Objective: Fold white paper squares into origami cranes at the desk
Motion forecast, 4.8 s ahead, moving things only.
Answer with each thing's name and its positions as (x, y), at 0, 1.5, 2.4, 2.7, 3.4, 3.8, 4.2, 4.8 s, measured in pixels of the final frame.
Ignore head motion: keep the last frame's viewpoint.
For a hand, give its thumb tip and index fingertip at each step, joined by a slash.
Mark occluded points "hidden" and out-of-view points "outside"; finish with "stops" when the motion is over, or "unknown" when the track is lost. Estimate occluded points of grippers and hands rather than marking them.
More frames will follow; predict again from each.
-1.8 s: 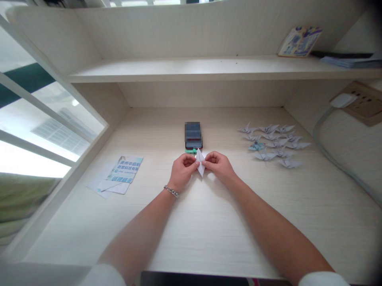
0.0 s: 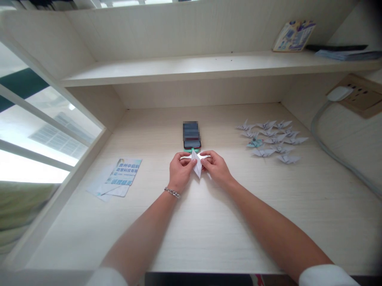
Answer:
left hand: (196, 161)/(189, 155) (198, 162)/(194, 156) (195, 161)/(190, 153) (190, 157)/(182, 151) (191, 158)/(187, 152) (195, 159)/(191, 152) (196, 160)/(192, 155) (197, 162)/(194, 156)
right hand: (201, 160)/(201, 156) (199, 163)/(201, 156) (199, 163)/(200, 155) (198, 170)/(197, 158) (197, 167)/(200, 171) (200, 162)/(201, 166) (200, 161)/(202, 158) (198, 164)/(197, 163)

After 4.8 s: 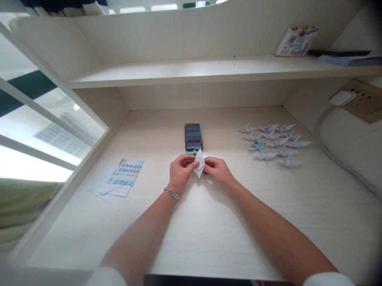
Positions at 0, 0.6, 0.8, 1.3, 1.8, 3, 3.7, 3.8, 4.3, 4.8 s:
right hand: (200, 166)/(199, 165) (204, 161)/(204, 156) (204, 162)/(204, 156) (205, 161)/(204, 159) (204, 165)/(204, 161) (202, 165)/(207, 163) (199, 167)/(204, 162) (200, 168)/(204, 162) (202, 165)/(205, 157) (203, 162)/(207, 156)

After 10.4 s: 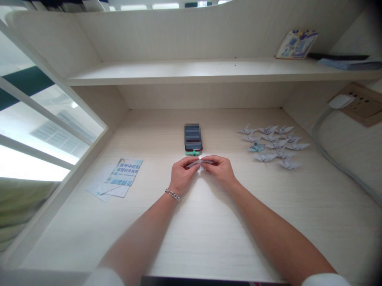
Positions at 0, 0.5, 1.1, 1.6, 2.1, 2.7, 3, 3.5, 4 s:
left hand: (200, 165)/(199, 160) (200, 166)/(200, 163) stops

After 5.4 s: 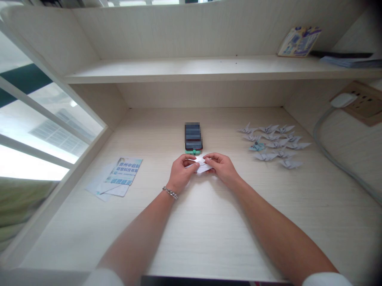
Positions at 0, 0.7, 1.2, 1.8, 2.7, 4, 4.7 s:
right hand: (206, 160)/(204, 159) (203, 166)/(203, 161) (203, 165)/(205, 161) (203, 166)/(204, 162) (202, 167)/(207, 162) (203, 168)/(204, 164) (208, 170)/(203, 164)

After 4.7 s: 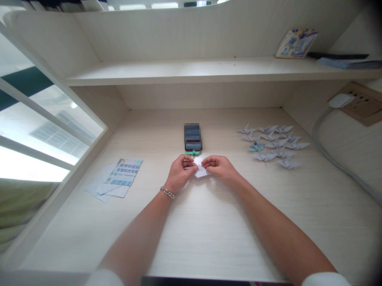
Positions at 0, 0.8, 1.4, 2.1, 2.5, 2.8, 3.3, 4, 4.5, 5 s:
left hand: (198, 168)/(193, 162) (199, 169)/(196, 163) (200, 170)/(196, 164) (197, 170)/(197, 164) (197, 169)/(197, 163) (194, 169)/(196, 162) (196, 168)/(196, 163) (197, 165)/(194, 160) (200, 166)/(203, 161) (202, 169)/(202, 163)
right hand: (208, 171)/(203, 165) (205, 170)/(203, 165) (206, 170)/(202, 165) (205, 170)/(205, 165) (207, 168)/(205, 163) (204, 168)/(204, 163) (206, 163)/(205, 159) (209, 158)/(208, 156) (201, 166)/(200, 161) (205, 165)/(203, 167)

